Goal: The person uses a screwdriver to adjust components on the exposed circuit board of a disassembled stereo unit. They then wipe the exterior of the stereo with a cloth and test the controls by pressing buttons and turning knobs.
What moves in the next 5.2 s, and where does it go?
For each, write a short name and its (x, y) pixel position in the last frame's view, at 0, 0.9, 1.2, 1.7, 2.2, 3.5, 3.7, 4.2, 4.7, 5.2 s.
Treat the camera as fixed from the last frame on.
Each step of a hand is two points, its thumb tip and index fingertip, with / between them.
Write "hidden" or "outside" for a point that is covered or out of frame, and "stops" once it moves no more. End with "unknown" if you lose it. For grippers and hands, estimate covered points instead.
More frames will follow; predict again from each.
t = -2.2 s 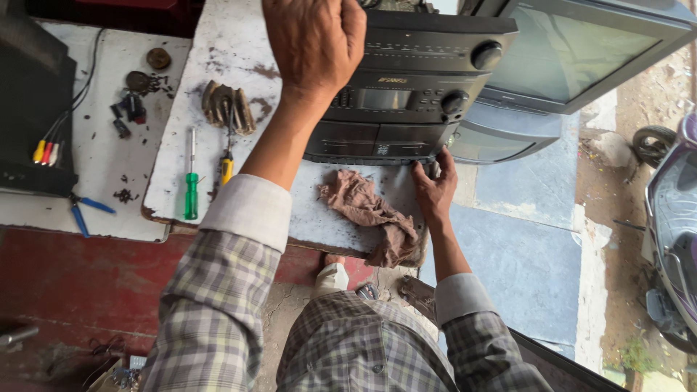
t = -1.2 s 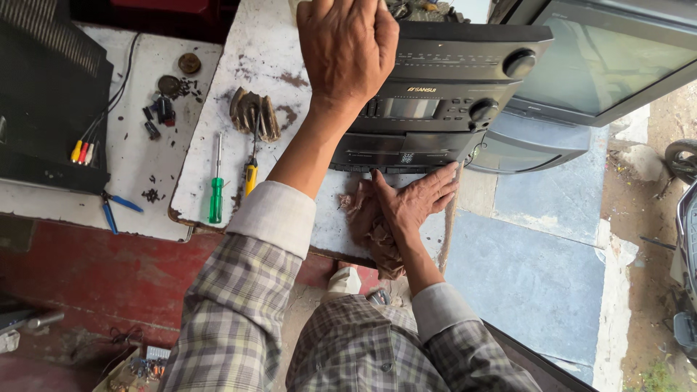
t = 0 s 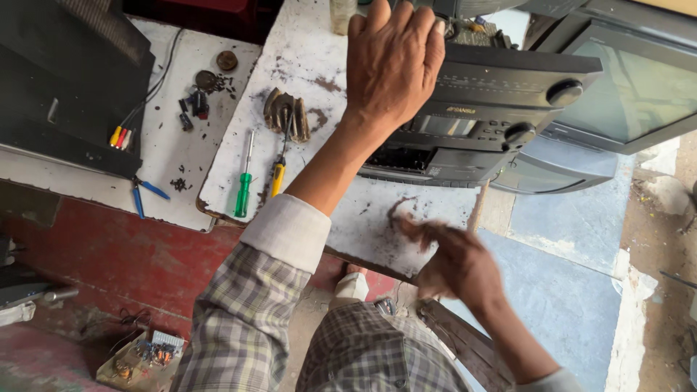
black Sansui stereo unit: (457, 111) (457, 115) (458, 117) (451, 104) (448, 101) (439, 108) (439, 109) (440, 107) (447, 102) (456, 113)
pinkish-brown cloth rag: (433, 253) (422, 172) (370, 180) (386, 176) (408, 172) (412, 178) (395, 170) (405, 175) (410, 172) (416, 165)
left hand: (442, 26)/(425, 33) (437, 33)/(419, 44) (443, 38)/(422, 46) (431, 68)/(415, 62) (412, 82)/(405, 70) (415, 77)/(409, 65) (418, 82)/(410, 69) (417, 89)/(409, 75) stops
right hand: (426, 258)/(421, 231) (413, 190)/(393, 167) (368, 186)/(359, 167) (502, 197)/(487, 176) (403, 199)/(403, 178) (444, 189)/(437, 158) (342, 190)/(362, 154) (349, 185)/(357, 151) (372, 181)/(375, 178) (416, 193)/(401, 173)

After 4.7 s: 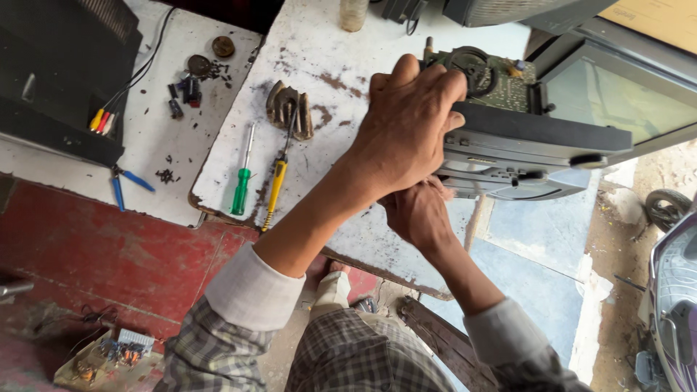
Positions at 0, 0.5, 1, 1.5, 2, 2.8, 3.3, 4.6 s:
black Sansui stereo unit: (490, 135) (496, 145) (504, 144) (487, 144) (486, 140) (491, 134) stops
pinkish-brown cloth rag: (427, 192) (435, 185) (465, 187) (659, 206) (455, 265) (469, 205) (434, 217) (416, 212)
left hand: (455, 116)/(452, 107) (452, 115)/(451, 103) (454, 112)/(456, 100) (451, 105)/(448, 94) (458, 102)/(449, 91) (482, 93)/(459, 70) (496, 91)/(460, 74) (491, 86)/(474, 53)
right hand: (384, 196)/(387, 193) (432, 213)/(419, 192) (465, 206)/(449, 188) (562, 252)/(541, 238) (480, 279)/(481, 276) (451, 218)/(455, 191) (408, 211)/(416, 195) (385, 204)/(386, 193)

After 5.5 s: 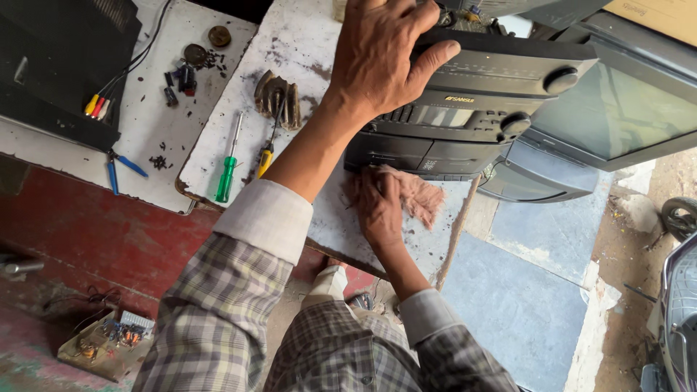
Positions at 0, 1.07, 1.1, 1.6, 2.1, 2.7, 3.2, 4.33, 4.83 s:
pinkish-brown cloth rag: (403, 193) (394, 191) (396, 192) (392, 180) (461, 184) (521, 208) (439, 224) (336, 180) (389, 182)
left hand: (458, 45)/(431, 16) (455, 44)/(430, 13) (455, 43)/(430, 12) (459, 48)/(438, 19) (453, 40)/(428, 21) (451, 42)/(419, 30) (452, 43)/(419, 26) (455, 48)/(433, 14) unknown
right hand: (359, 184)/(364, 166) (396, 175)/(400, 170) (406, 176)/(411, 172) (350, 172)/(351, 163) (460, 173)/(464, 168) (525, 192)/(540, 179) (470, 265)/(457, 268) (338, 180)/(340, 170) (396, 173)/(396, 158)

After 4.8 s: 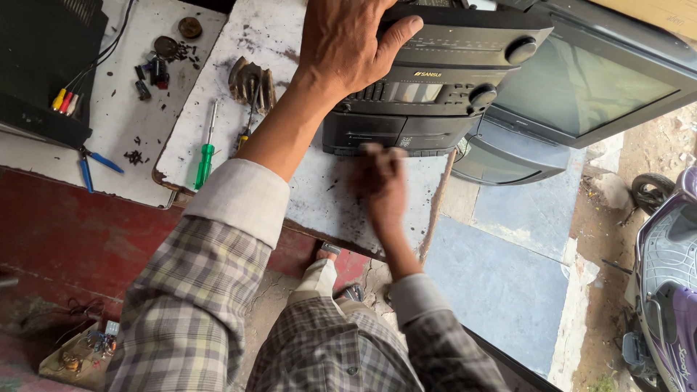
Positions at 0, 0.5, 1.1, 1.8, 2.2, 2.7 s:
pinkish-brown cloth rag: (370, 169) (434, 174) (441, 178) (449, 174) (433, 259) (475, 158)
right hand: (377, 159)/(376, 145) (429, 170)/(424, 164) (423, 183)/(412, 176) (432, 185)/(439, 158) (430, 254)/(426, 260) (437, 176)/(443, 158)

